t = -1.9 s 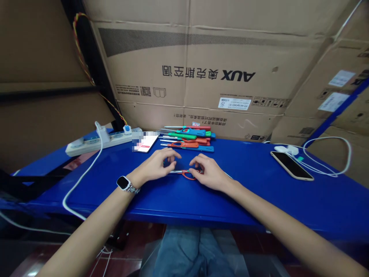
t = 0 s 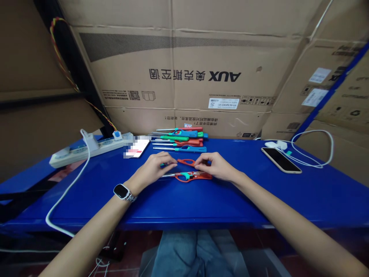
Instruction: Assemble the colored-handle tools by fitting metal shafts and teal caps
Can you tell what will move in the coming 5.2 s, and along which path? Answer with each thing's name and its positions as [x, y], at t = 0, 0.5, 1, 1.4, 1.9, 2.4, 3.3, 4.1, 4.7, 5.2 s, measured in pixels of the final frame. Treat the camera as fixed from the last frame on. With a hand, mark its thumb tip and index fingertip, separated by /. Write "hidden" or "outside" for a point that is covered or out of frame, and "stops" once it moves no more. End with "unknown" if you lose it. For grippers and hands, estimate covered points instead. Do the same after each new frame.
orange handle cover half: [191, 163] [191, 159] [191, 161] [190, 169] [189, 175] [189, 174] [189, 174] [187, 172] [191, 176] [187, 177]
left hand: [176, 166]/[177, 166] [180, 158]/[182, 158] [180, 163]/[185, 156] [177, 173]/[180, 166] [170, 166]/[177, 171] [189, 184]/[185, 174] [189, 183]/[183, 174] [183, 176]/[181, 174] [181, 175]/[180, 176] [184, 188]/[181, 176]
right hand: [195, 166]/[195, 168] [192, 164]/[192, 160] [197, 163]/[188, 157] [193, 176]/[191, 169] [192, 181]/[189, 173] [192, 180]/[189, 174] [192, 180]/[192, 173] [190, 179]/[195, 177] [190, 182]/[192, 175] [187, 182]/[189, 178]

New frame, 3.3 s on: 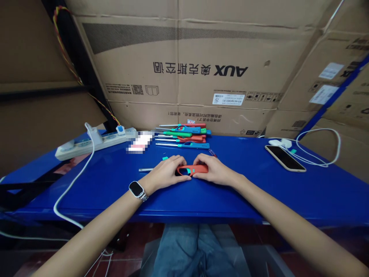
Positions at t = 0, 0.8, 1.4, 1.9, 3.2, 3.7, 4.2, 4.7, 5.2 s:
orange handle cover half: [193, 169] [190, 167] [194, 171] [190, 172] [197, 161] stops
left hand: [192, 178]/[186, 169] [186, 171]/[184, 169] [184, 170]/[183, 171] [187, 183]/[183, 171] [179, 177]/[183, 171] [174, 169]/[177, 170] [174, 171]/[177, 173] stops
right hand: [195, 175]/[195, 169] [193, 174]/[198, 173] [193, 177]/[195, 171] [190, 177]/[191, 173] [183, 172]/[184, 172] [183, 172]/[185, 174] [185, 173]/[186, 176] [184, 173]/[186, 176] [183, 171]/[184, 175]

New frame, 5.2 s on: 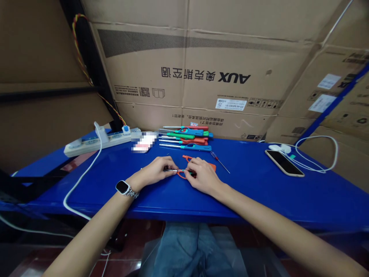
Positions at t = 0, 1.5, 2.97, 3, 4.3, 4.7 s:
orange lighter body with metal shaft: [183, 173] [191, 174] [189, 174] [189, 174] [185, 174] [185, 174]
left hand: [179, 172]/[179, 174] [198, 179]/[202, 175] [199, 182]/[204, 175] [199, 182]/[204, 175] [183, 160]/[186, 157] [182, 161]/[184, 162]
right hand: [186, 171]/[187, 176] [205, 173]/[206, 176] [200, 169]/[200, 163] [200, 169]/[200, 163] [201, 168]/[200, 162] [201, 166]/[197, 159]

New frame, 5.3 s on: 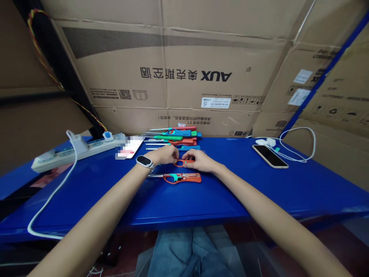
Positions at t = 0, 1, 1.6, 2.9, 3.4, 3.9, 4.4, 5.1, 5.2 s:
orange lighter body with metal shaft: [174, 178] [173, 177] [174, 178] [174, 176] [174, 175] [172, 162] [169, 156] [171, 158] [179, 157]
orange handle cover half: [187, 162] [180, 174] [182, 176] [182, 174] [181, 173] [178, 164] [174, 163] [176, 165] [178, 163]
left hand: [176, 163]/[177, 161] [171, 159]/[170, 165] [173, 166]/[172, 170] [177, 179]/[176, 174] [175, 177]/[177, 172] [168, 161]/[162, 151] [166, 146]/[171, 149] [175, 159]/[179, 156] [181, 162]/[184, 159]
right hand: [184, 166]/[182, 161] [181, 179]/[178, 172] [182, 181]/[178, 174] [183, 182]/[188, 175] [184, 180]/[190, 177] [185, 173]/[190, 171] [179, 173]/[182, 172] [177, 175]/[177, 169] [178, 174]/[176, 165]

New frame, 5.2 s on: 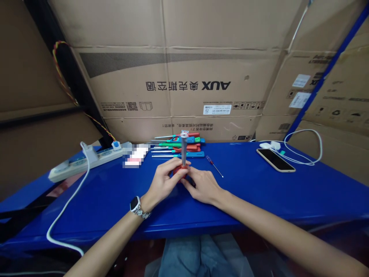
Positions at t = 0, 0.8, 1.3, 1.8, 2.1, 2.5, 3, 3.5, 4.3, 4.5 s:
orange lighter body with metal shaft: [184, 164] [185, 173] [183, 174] [180, 175] [180, 175] [179, 157] [181, 177] [181, 180] stops
orange handle cover half: [183, 170] [182, 175] [180, 175] [177, 177] [177, 178] [181, 173] [189, 176] [189, 179] [189, 170] [187, 170]
left hand: [186, 169]/[189, 166] [187, 177]/[190, 173] [187, 177]/[188, 176] [188, 180]/[190, 172] [187, 181]/[188, 171] [183, 152]/[185, 156] [177, 179]/[169, 188] [177, 183]/[177, 180] [169, 183]/[171, 182] [168, 180]/[171, 182]
right hand: [183, 181]/[181, 172] [192, 167]/[194, 171] [190, 167]/[194, 171] [190, 171]/[193, 173] [190, 168]/[192, 170] [180, 173]/[182, 162] [189, 184]/[183, 176] [187, 188]/[186, 180] [189, 174]/[188, 167] [184, 173]/[182, 171]

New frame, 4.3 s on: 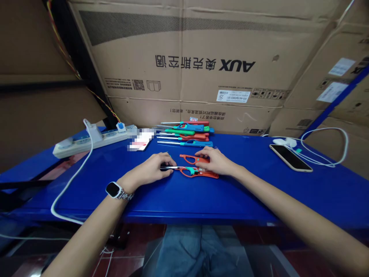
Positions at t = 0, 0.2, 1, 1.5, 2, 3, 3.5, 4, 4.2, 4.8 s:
left hand: [175, 170]/[177, 169] [174, 167]/[177, 169] [178, 168]/[181, 169] [178, 168]/[182, 168] [179, 173]/[181, 173] [176, 176]/[183, 178] [178, 175]/[181, 178] [177, 177]/[182, 178] [181, 174]/[181, 179] [181, 171]/[182, 174]
right hand: [196, 163]/[195, 156] [191, 162]/[189, 159] [180, 171]/[180, 170] [181, 171]/[180, 171] [180, 173]/[180, 175] [187, 173]/[181, 174] [188, 173]/[183, 176] [187, 173]/[183, 176] [189, 170]/[183, 173] [196, 160]/[197, 158]

